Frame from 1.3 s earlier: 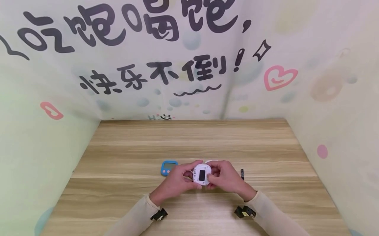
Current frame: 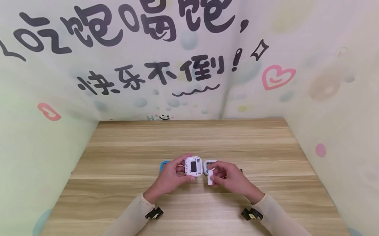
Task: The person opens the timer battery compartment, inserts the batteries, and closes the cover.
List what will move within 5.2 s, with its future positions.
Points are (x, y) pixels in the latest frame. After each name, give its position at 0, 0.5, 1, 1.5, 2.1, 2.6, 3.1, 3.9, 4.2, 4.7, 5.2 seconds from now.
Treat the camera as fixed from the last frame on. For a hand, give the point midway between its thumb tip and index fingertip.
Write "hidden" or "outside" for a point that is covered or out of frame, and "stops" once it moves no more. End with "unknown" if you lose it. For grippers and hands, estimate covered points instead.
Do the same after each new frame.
white battery cover: (210, 177) (213, 189) (215, 191) stops
small black battery: hidden (229, 168) (229, 168) (229, 169) (229, 170) (227, 168) (223, 166) (207, 167) (203, 169) stops
right hand: (208, 174) (212, 187) (213, 188) (220, 173) (225, 171) (223, 170) (219, 167) (206, 168) (203, 174) (202, 175) (201, 170)

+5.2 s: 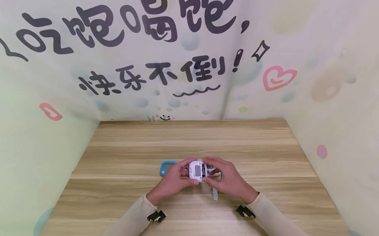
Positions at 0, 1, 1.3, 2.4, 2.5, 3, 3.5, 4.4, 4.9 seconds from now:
white digital timer: (198, 170) (196, 170) (191, 168) (190, 169) (190, 170) (192, 171) (193, 172) (195, 174) (196, 175)
white battery cover: (215, 193) (215, 193) (215, 193) (215, 190) (214, 189) (207, 173) (203, 171) (202, 174) (203, 175)
small black battery: (204, 170) (202, 170) (198, 169) (196, 169) (196, 170) (198, 172) (200, 172) hidden hidden
left hand: (198, 169) (196, 170) (192, 168) (190, 169) (190, 169) (192, 170) (193, 171) (195, 174) (196, 174)
right hand: (202, 170) (202, 173) (209, 180) (212, 192) (211, 191) (206, 174) (201, 169) (200, 173) (201, 176)

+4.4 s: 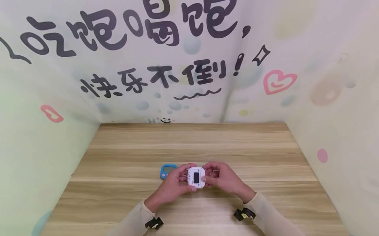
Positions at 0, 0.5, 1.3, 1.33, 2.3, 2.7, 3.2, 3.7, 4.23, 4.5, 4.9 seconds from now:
white digital timer: (197, 177) (196, 178) (199, 166) (199, 166) (191, 169) (192, 170) (192, 172) stops
left hand: (196, 176) (197, 177) (195, 166) (195, 166) (187, 169) (187, 170) (188, 172) (182, 166) (167, 167) (165, 170) (165, 172)
right hand: (201, 176) (202, 178) (201, 169) (201, 169) (193, 169) (193, 170) (193, 172) (188, 168) (174, 168) (173, 170) (173, 172)

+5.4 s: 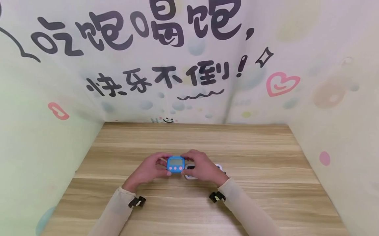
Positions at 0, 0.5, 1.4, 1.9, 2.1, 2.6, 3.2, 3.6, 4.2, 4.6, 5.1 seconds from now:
blue digital timer: (176, 165) (193, 159) (196, 159) (196, 160) (197, 160) (199, 160) (198, 162) (197, 163) (203, 172) (204, 176) (201, 171)
blue battery cover: hidden hidden hidden (196, 153) (197, 153) (203, 157) (203, 163) (203, 164) (209, 173) (210, 176) (208, 172)
left hand: (172, 164) (188, 160) (190, 159) (190, 160) (190, 160) (191, 158) (195, 162) (194, 163) (200, 172) (202, 176) (199, 172)
right hand: (180, 164) (195, 159) (201, 162) (201, 161) (201, 160) (202, 161) (204, 163) (214, 162) (205, 171) (205, 175) (205, 169)

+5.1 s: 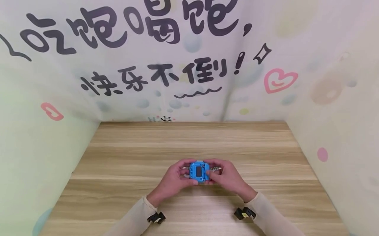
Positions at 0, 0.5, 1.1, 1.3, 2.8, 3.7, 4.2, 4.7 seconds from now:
blue digital timer: (198, 171) (193, 169) stops
blue battery cover: (207, 170) (209, 178) (213, 194) stops
left hand: (197, 171) (192, 168) (189, 167) (190, 167) (188, 167) (189, 168) stops
right hand: (204, 168) (207, 176) (211, 191) (211, 192) (221, 176) (222, 175) (219, 176) (217, 172)

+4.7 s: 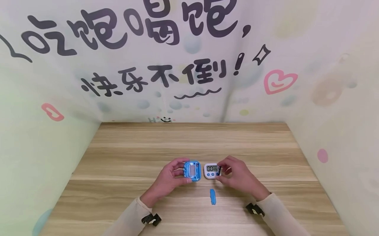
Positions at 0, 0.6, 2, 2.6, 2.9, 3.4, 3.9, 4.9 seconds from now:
small black battery: (220, 171) (205, 175) (201, 173) (201, 172) (201, 172) (195, 172) stops
blue battery cover: (213, 197) (213, 197) (213, 197) (213, 197) (213, 197) (213, 197) (212, 195) (210, 179)
right hand: (216, 173) (202, 177) (197, 172) (198, 173) (198, 172) (207, 184) (208, 196) (207, 179)

